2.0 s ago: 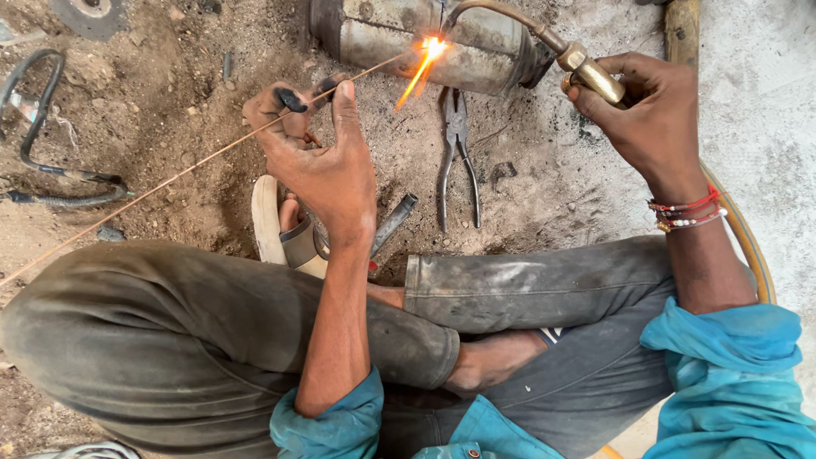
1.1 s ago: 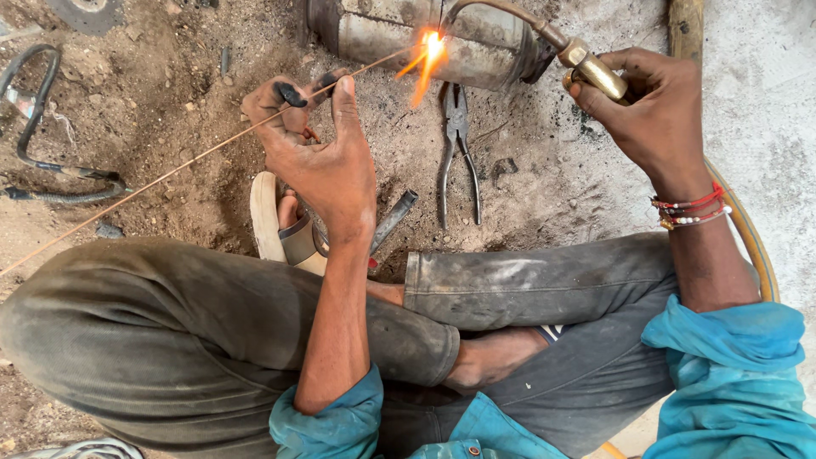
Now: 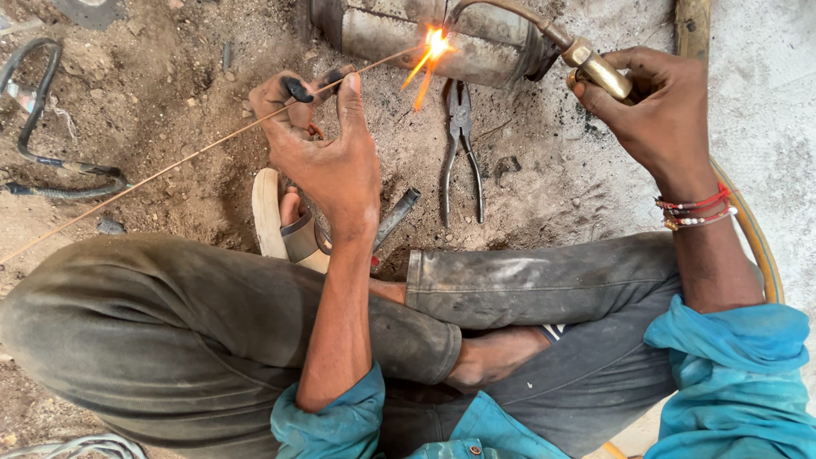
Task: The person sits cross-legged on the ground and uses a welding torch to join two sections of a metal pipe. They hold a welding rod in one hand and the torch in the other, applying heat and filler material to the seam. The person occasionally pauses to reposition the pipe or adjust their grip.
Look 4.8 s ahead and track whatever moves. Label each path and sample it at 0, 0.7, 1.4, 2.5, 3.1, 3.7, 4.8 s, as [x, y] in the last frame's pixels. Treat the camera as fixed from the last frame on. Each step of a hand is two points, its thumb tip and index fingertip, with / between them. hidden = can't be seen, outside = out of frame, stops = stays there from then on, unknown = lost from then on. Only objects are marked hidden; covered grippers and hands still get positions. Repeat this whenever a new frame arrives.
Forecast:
thin copper welding rod: [210, 145] [211, 145] [212, 140] [210, 131] [211, 127] stops
left hand: [354, 79]/[315, 90] [352, 82]/[308, 84] [353, 80]/[314, 86] [354, 80]/[313, 78] [353, 72]/[314, 73] stops

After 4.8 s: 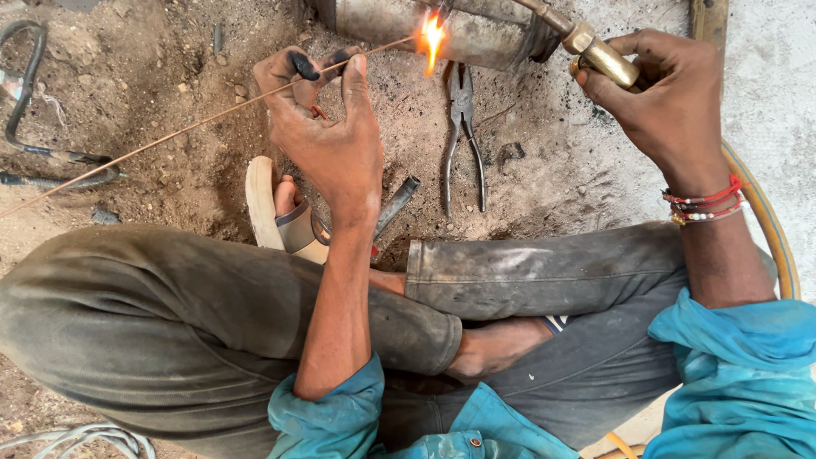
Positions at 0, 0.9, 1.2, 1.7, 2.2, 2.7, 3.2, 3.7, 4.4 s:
brass gas welding torch: [583, 41] [586, 43] [583, 45] [579, 48] [578, 48] [577, 49] stops
left hand: [357, 63]/[315, 62] [363, 61]/[321, 59] [362, 63]/[323, 60] [362, 66]/[323, 65] [363, 66]/[327, 61] [364, 67]/[326, 64] [364, 68]/[326, 61] [364, 67]/[328, 62] [370, 69]/[337, 66]

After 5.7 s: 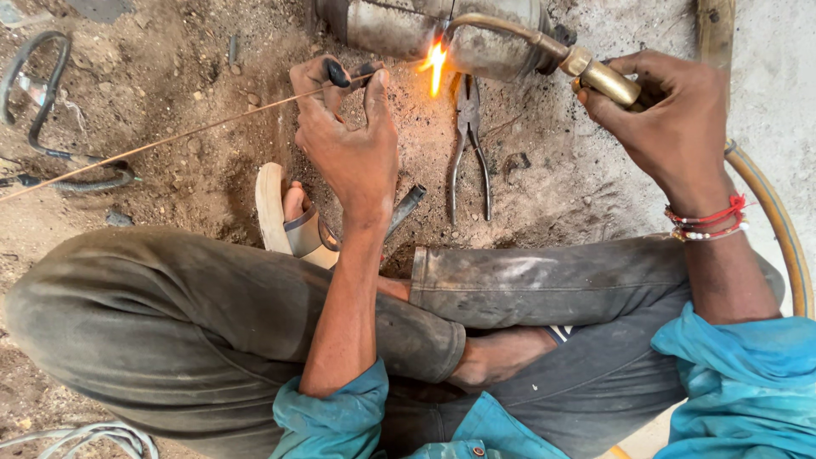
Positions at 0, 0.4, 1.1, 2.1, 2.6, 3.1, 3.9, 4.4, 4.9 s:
brass gas welding torch: [579, 64] [582, 61] [578, 75] [575, 72] [571, 72] [574, 75] [572, 79] stops
thin copper welding rod: [214, 124] [220, 126] [152, 60] [143, 103] [115, 98] [125, 105] [151, 99] [166, 107] [168, 97]
left hand: [382, 76]/[349, 71] [385, 74]/[352, 68] [390, 87]/[355, 81] [388, 86]/[354, 77] [390, 85]/[357, 77] stops
right hand: [589, 93]/[600, 76] [591, 93]/[603, 72] [594, 106]/[602, 83] [588, 99]/[600, 77] [586, 101]/[594, 80] [588, 99]/[599, 86] [586, 102]/[596, 92] stops

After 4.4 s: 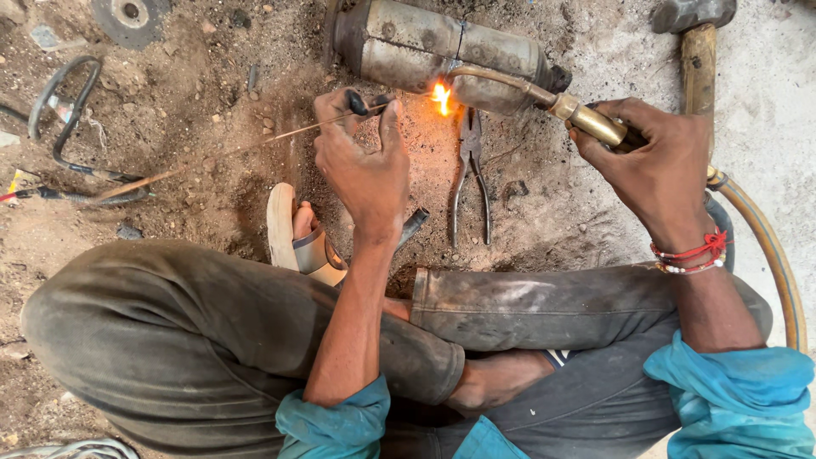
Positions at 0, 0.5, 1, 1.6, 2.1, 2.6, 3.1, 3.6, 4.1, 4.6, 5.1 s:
brass gas welding torch: [566, 108] [562, 107] [564, 107] outside outside outside outside [721, 31] [701, 35] [605, 60] [593, 68]
thin copper welding rod: [217, 156] [217, 147] [212, 158] [265, 184] [265, 184] [265, 184] [265, 184] [270, 206] [292, 309] hidden hidden
cylindrical metal exhaust pipe: [449, 56] [449, 56] [449, 56] [449, 56] [463, 38] [473, 33] [508, 96] stops
left hand: [397, 105]/[364, 97] [401, 109]/[365, 95] [403, 111]/[369, 98] [395, 125]/[347, 119] [324, 20]/[320, 20] [312, 7]/[305, 18] [299, 31]/[298, 56] [337, 125]/[334, 117] [356, 132]/[350, 117] [260, 6]/outside [314, 73]/[345, 65]
right hand: [580, 129]/[591, 117] [575, 128]/[589, 119] [576, 130]/[592, 119] outside outside outside outside [695, 88]/[751, 50] [681, 96]/[718, 78] [601, 109]/[635, 98] [594, 112]/[625, 100]

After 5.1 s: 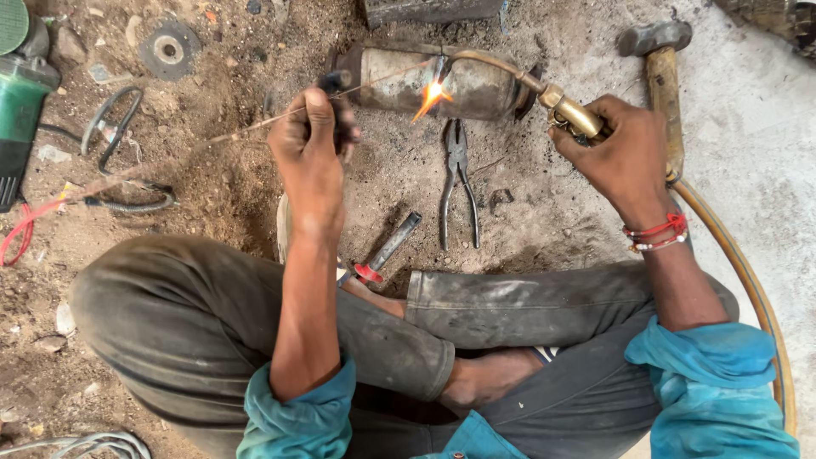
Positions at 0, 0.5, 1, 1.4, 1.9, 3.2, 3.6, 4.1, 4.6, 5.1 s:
brass gas welding torch: [553, 98] [555, 105] [560, 99] [559, 98] [558, 101] [573, 112] [571, 115] [574, 120] stops
thin copper welding rod: hidden hidden hidden [323, 148] [337, 140] [353, 134] [341, 130] [337, 128] [343, 128] [348, 129]
left hand: [322, 100]/[346, 96] [352, 108]/[338, 101] [352, 91]/[293, 90] [347, 92]/[330, 83] [354, 92]/[333, 82] [357, 94]/[334, 76] [359, 94]/[344, 80] [359, 96]/[346, 83] [358, 96]/[348, 88] [361, 98]/[349, 90]
right hand: [558, 134]/[584, 123] [566, 134]/[569, 115] [565, 125]/[573, 113] [572, 124]/[572, 112] [571, 126]/[570, 117] [576, 133]/[584, 131] [571, 132]/[584, 132] [570, 137]/[579, 127] [572, 138]/[583, 133] [576, 141]/[595, 143]

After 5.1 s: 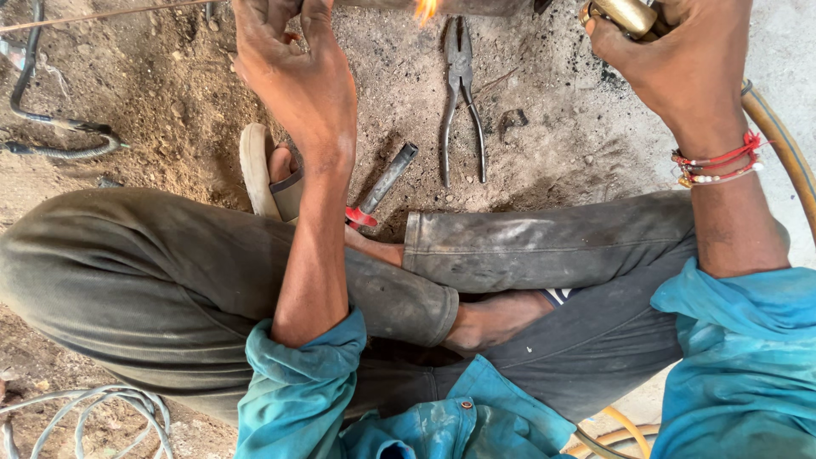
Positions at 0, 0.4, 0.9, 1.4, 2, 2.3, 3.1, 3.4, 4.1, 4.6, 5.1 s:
brass gas welding torch: [615, 6] [613, 5] [613, 5] [608, 4] [607, 5] [608, 5] [610, 4] outside outside outside outside
thin copper welding rod: [134, 9] [140, 10] [146, 10] [146, 10] [140, 8] [142, 9] [130, 12] [167, 14] hidden hidden hidden
left hand: outside outside outside outside outside outside outside outside [388, 62]/[367, 39] outside outside/[294, 14]
right hand: [612, 33]/[638, 34] [610, 31]/[641, 38] [606, 36]/[649, 46] [596, 31]/[656, 52] [604, 37]/[645, 48] [608, 39]/[645, 50] [607, 33]/[632, 35] [620, 35]/[618, 15] outside outside outside

